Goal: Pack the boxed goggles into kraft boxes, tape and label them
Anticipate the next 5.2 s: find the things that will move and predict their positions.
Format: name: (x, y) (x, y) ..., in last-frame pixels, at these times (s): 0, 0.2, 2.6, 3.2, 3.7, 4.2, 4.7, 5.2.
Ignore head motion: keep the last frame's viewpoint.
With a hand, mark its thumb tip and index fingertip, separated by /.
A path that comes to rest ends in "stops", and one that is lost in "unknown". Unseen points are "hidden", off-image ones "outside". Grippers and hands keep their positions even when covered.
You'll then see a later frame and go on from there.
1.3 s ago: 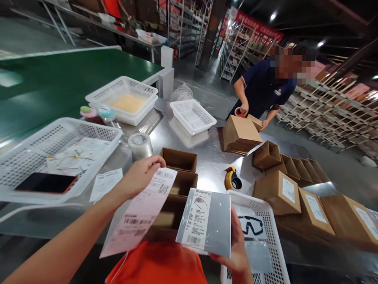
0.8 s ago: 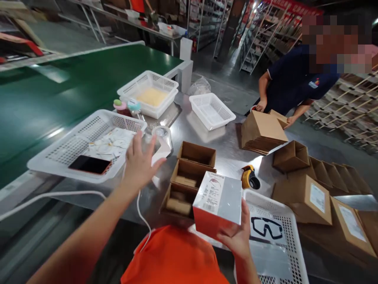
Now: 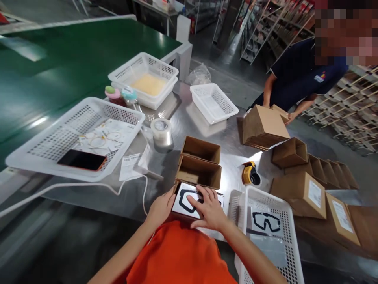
boxed goggles: (266, 222) (266, 222) (246, 213) (234, 187) (208, 169) (199, 170) (203, 173) (201, 172)
left hand: (173, 194)/(176, 185) (173, 194)/(175, 187) (247, 226)/(239, 192) (189, 171)/(201, 170) (179, 174)/(183, 168) (178, 174)/(183, 169) stops
right hand: (189, 225)/(186, 196) (192, 217)/(184, 200) (267, 201)/(250, 187) (229, 206)/(247, 178) (216, 183)/(215, 162) (207, 184)/(200, 161) (202, 186)/(195, 171) (210, 183)/(195, 178)

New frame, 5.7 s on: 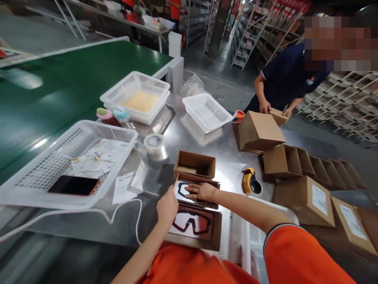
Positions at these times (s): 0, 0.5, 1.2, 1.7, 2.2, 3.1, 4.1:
boxed goggles: outside outside (307, 278) (279, 247) (254, 219) (197, 157) (198, 157)
left hand: (173, 193)/(174, 186) (170, 195)/(168, 188) (219, 240)/(218, 209) unknown
right hand: (197, 194)/(188, 198) (286, 283)/(278, 247) outside/(310, 249) unknown

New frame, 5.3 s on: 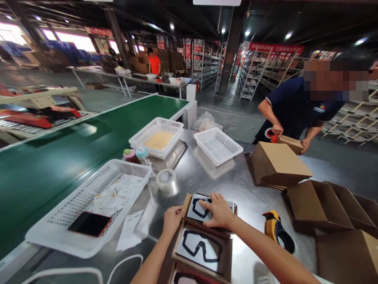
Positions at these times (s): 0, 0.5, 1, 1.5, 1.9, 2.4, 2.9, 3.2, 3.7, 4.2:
boxed goggles: (190, 279) (190, 279) (190, 279) (190, 279) (190, 279) (190, 279) (190, 279) outside outside hidden
boxed goggles: (208, 209) (208, 210) (212, 210) (210, 213) (210, 218) (206, 216) stops
kraft box: (194, 277) (194, 277) (194, 277) (194, 277) (194, 277) (194, 277) outside outside outside outside
left hand: (183, 208)/(187, 208) (182, 210)/(186, 210) (184, 210)/(187, 208) (188, 211)/(189, 206) (188, 213)/(190, 207) (191, 252)/(187, 228) (171, 277)/(174, 260) outside outside/(168, 258) outside
right hand: (202, 225)/(199, 200) (205, 227)/(197, 209) (205, 219)/(199, 211) (219, 226)/(201, 217) (210, 223)/(196, 220) (219, 221)/(213, 215) outside outside outside outside

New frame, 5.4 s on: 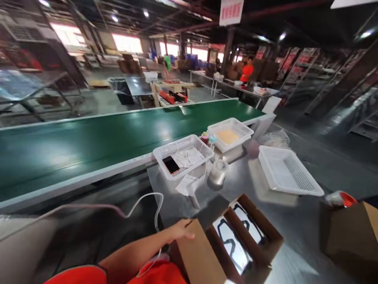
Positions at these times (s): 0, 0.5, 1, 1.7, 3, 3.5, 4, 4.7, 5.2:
kraft box: (198, 254) (197, 264) (193, 261) (189, 251) (191, 261) (191, 261) (192, 260) (191, 269) (176, 227)
left hand: (197, 238)/(200, 229) (195, 240)/(199, 227) (192, 241)/(195, 229) (192, 232)/(190, 245) (184, 222)/(181, 226) unknown

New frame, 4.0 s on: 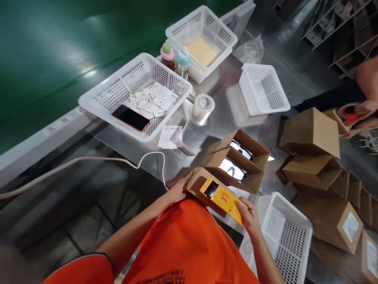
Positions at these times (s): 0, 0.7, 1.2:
kraft box: (206, 189) (211, 197) (188, 179)
yellow tape dispenser: (223, 198) (249, 225) (224, 210)
left hand: (188, 195)/(192, 173) (192, 193)/(207, 174) (190, 194)/(210, 179)
right hand: (238, 202)/(239, 213) (256, 229)/(260, 237) (235, 217)/(236, 222)

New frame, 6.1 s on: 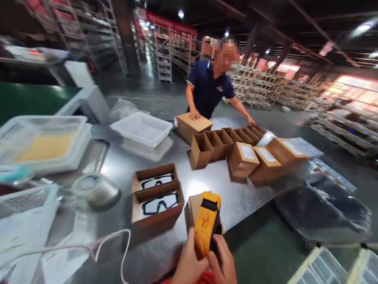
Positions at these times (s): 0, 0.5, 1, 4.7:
kraft box: (198, 213) (206, 213) (232, 197) (229, 197)
kraft box: (158, 207) (158, 207) (158, 207) (148, 246)
yellow tape dispenser: (207, 223) (169, 217) (182, 218) (207, 209)
right hand: (208, 255)/(206, 239) (195, 227)/(200, 208) (222, 201)/(218, 199) (168, 241)/(174, 221)

